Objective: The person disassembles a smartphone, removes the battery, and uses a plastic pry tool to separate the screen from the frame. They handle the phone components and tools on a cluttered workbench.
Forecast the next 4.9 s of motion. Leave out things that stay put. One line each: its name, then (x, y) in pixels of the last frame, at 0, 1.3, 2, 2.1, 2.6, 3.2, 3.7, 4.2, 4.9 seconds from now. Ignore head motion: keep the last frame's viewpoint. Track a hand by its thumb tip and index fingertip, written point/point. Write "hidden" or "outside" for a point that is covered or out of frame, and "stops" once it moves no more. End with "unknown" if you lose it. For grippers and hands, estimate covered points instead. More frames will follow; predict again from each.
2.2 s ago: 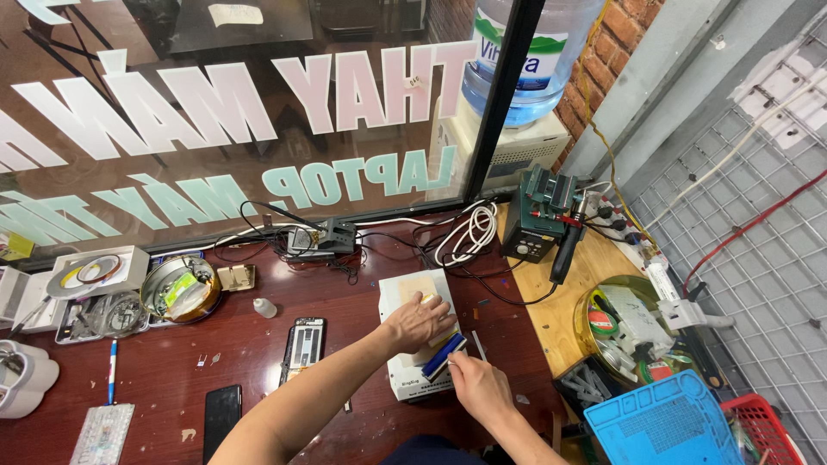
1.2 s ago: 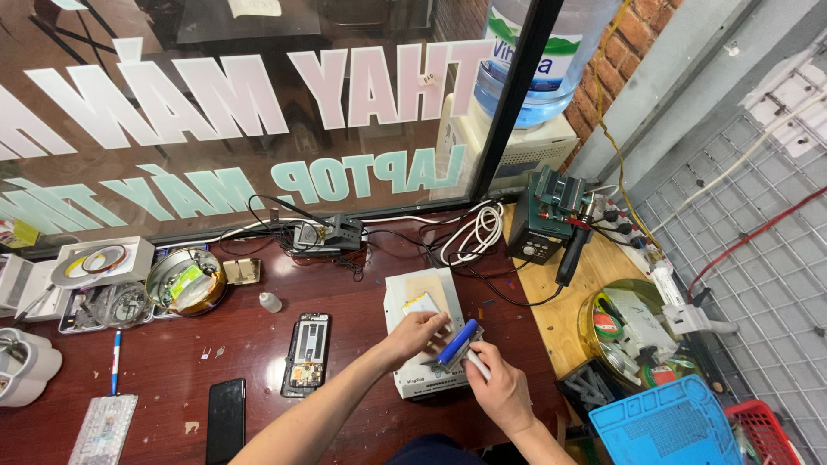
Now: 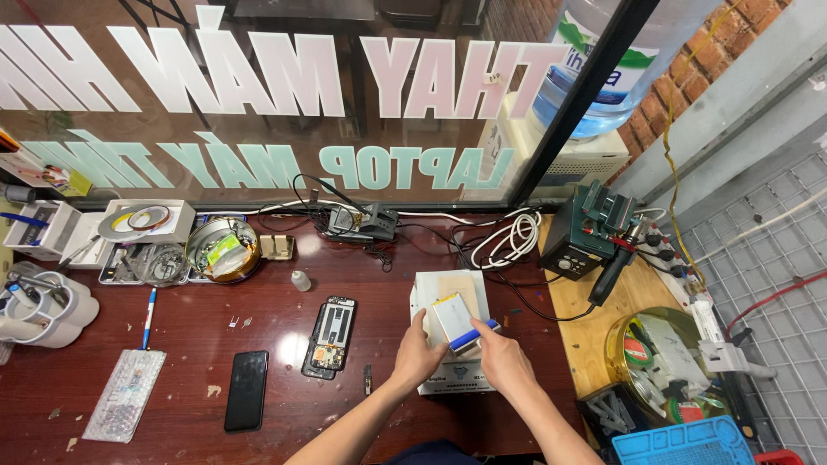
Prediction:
blue roller with white handle: (477, 338) (467, 310) (477, 313) (472, 324) (473, 321) (467, 313) (467, 302) (466, 302) (459, 307)
left hand: (444, 346)/(419, 307) (456, 345)/(426, 299) (439, 305)/(418, 297) (435, 306)/(419, 297) (437, 305)/(423, 292) (428, 300)/(419, 288) (441, 313)/(441, 314) (438, 318)/(434, 307) (435, 366)/(441, 344)
right hand: (482, 340)/(475, 321) (468, 318)/(466, 309) (481, 314)/(490, 315) (478, 325)/(485, 324) (474, 322)/(482, 323) (469, 316)/(475, 320) (471, 300)/(471, 307) (467, 299)/(468, 306) (463, 307)/(466, 317)

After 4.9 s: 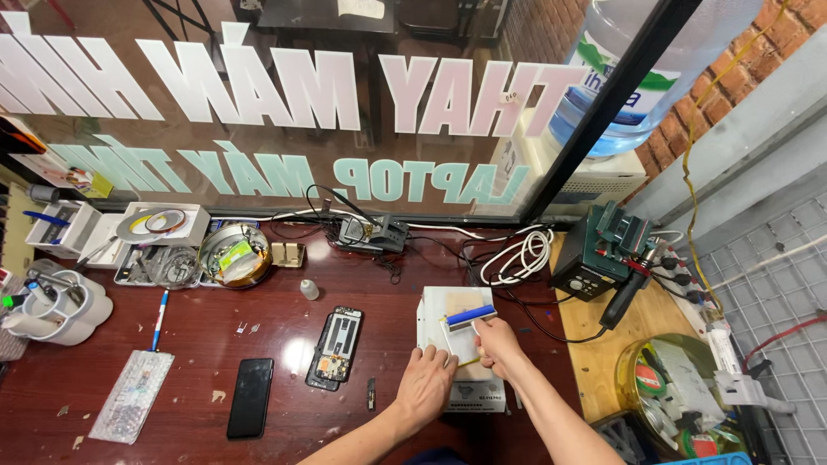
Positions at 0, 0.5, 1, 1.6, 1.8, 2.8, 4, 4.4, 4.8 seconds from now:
blue roller with white handle: (472, 322) (481, 330) (485, 334) (511, 350) (502, 329) (488, 344) (462, 331) (458, 326) (460, 343)
phone battery with orange tab: (461, 340) (464, 332) (464, 332) (470, 335) (468, 336) (464, 329) (462, 323) (463, 321) (464, 330)
left hand: (445, 381)/(452, 359) (441, 366)/(452, 351) (438, 336)/(446, 321) (469, 361)/(461, 323) (469, 360)/(460, 321) (449, 346)/(455, 322) (451, 355)/(444, 335) (436, 326)/(431, 315) (453, 317)/(435, 306)
right hand: (476, 322)/(479, 333) (485, 331)/(484, 340) (487, 334)/(488, 346) (510, 350)/(505, 364) (501, 328)/(503, 340) (486, 353)/(487, 360) (461, 340)/(463, 338) (461, 334)/(464, 330) (466, 352)/(477, 327)

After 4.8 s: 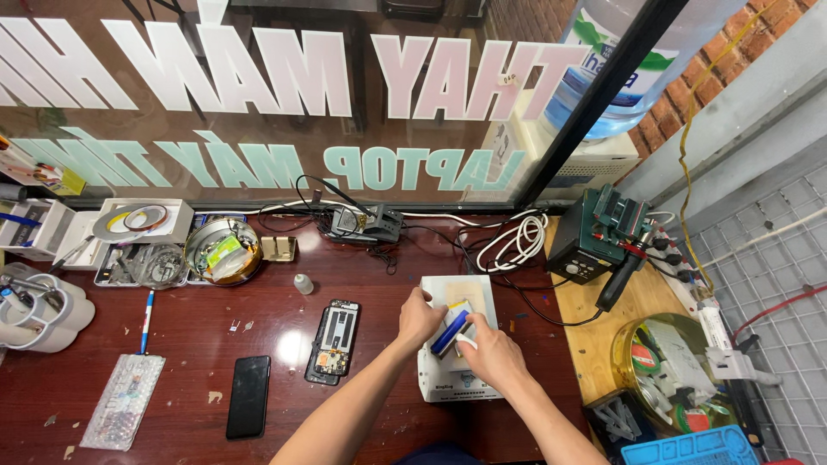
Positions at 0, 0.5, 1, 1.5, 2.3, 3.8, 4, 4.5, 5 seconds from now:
blue roller with white handle: (456, 336) (463, 340) (462, 340) (463, 340) (481, 334) (548, 356) stops
left hand: (445, 308)/(427, 298) (449, 317)/(435, 302) (447, 315)/(442, 316) (447, 313)/(444, 315) (447, 309)/(442, 318) (448, 351)/(437, 326) (447, 353)/(434, 327) (466, 348)/(441, 325) (439, 330)/(451, 328)
right hand: (461, 344)/(471, 318) (465, 348)/(472, 347) (464, 348)/(470, 346) (467, 349)/(472, 348) (489, 346)/(490, 348) (464, 344)/(477, 316) (461, 342)/(482, 311) (467, 334)/(480, 324) (466, 332)/(460, 318)

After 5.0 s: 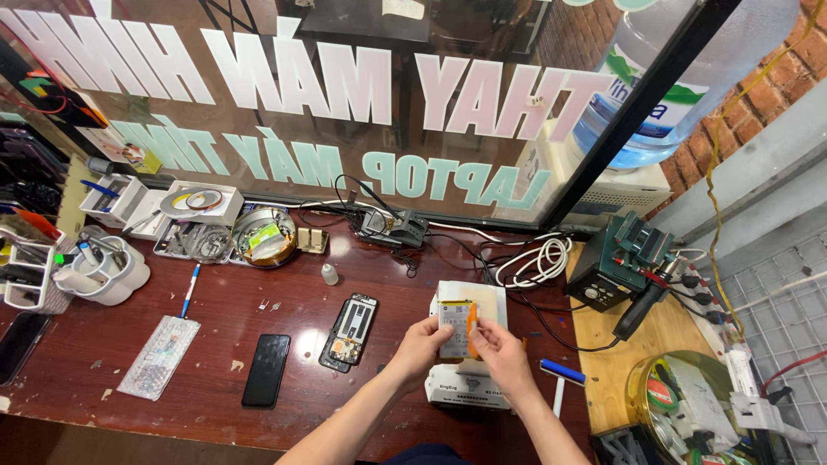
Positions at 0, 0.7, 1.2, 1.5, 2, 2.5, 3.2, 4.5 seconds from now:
phone battery with orange tab: (456, 329) (442, 339) (423, 338) (398, 337) (297, 322) stops
opened smartphone frame with screen: (351, 329) (351, 329) (351, 329) (351, 329) (351, 329) (351, 329) (352, 325) (405, 320)
left hand: (448, 328)/(460, 328) (439, 341)/(441, 339) (419, 336)/(426, 337) (398, 351)/(402, 343) (290, 325)/(293, 323) (317, 336)/(317, 333) (358, 359)/(333, 327) (388, 355)/(375, 317)
right hand: (473, 332)/(469, 319) (451, 340)/(455, 349) (436, 331)/(424, 336) (409, 340)/(406, 347) (439, 332)/(433, 335) (463, 342)/(456, 348) (463, 356)/(472, 359) (459, 343)/(462, 346)

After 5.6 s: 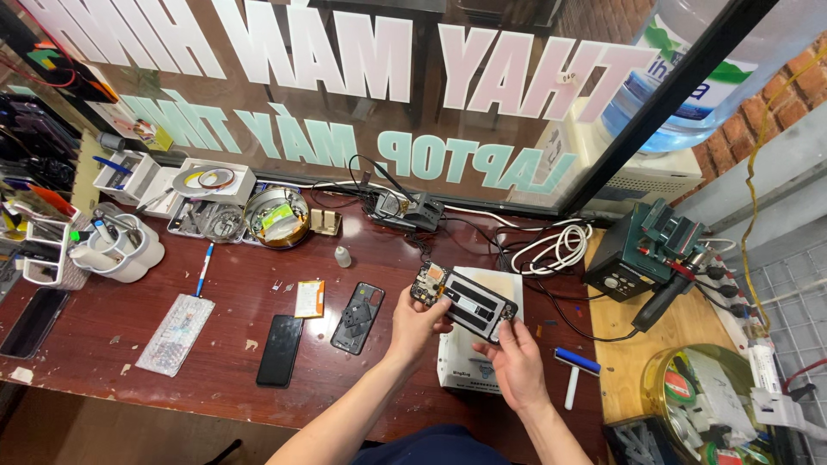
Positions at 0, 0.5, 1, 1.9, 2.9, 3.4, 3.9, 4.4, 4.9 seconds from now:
opened smartphone frame with screen: (465, 301) (459, 312) (461, 322) (468, 333) (441, 308) (456, 309) (479, 300) (489, 303) (489, 285)
left hand: (445, 302)/(431, 287) (433, 295)/(417, 273) (445, 303)/(456, 295) (449, 304)/(484, 315) (419, 280)/(462, 291) (451, 286)/(455, 277) (458, 290)/(443, 281) (421, 373)/(422, 371) (399, 323)/(403, 324)
right hand: (506, 322)/(490, 312) (483, 345)/(478, 331) (479, 321)/(483, 299) (478, 314)/(482, 309) (461, 346)/(461, 333) (467, 342)/(469, 328) (504, 319)/(506, 302) (518, 306)/(511, 296) (519, 294)/(518, 280)

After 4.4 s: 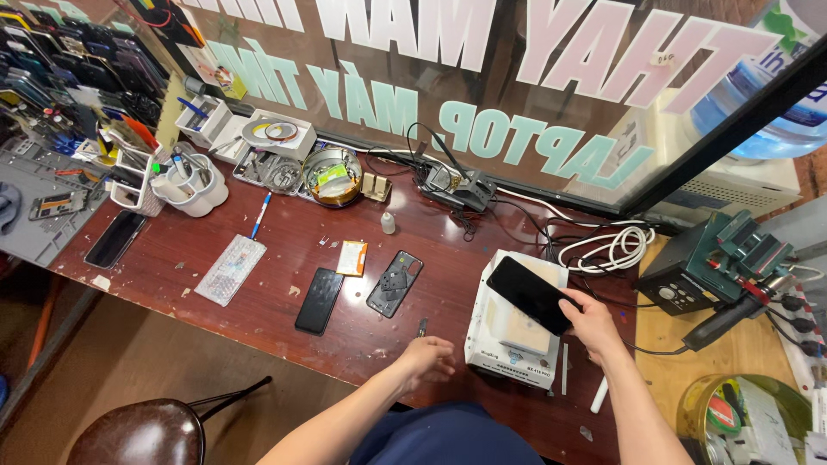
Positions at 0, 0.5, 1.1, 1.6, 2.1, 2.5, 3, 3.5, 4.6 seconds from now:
opened smartphone frame with screen: (531, 294) (535, 275) (529, 302) (526, 303) (544, 301) stops
left hand: (449, 349)/(451, 348) (435, 297)/(439, 299) (492, 300)/(492, 285) (488, 296)/(486, 282) (476, 299)/(472, 309) (438, 306)/(434, 305) (402, 308)/(399, 310) (464, 308)/(463, 310) (672, 432)/(667, 437)
right hand: (561, 302)/(555, 291) (566, 290)/(567, 276) (561, 332)/(556, 320) (566, 323)/(574, 309) (508, 304)/(506, 300) (443, 306)/(439, 302) (401, 307)/(396, 304) (466, 307)/(458, 301) (680, 442)/(670, 426)

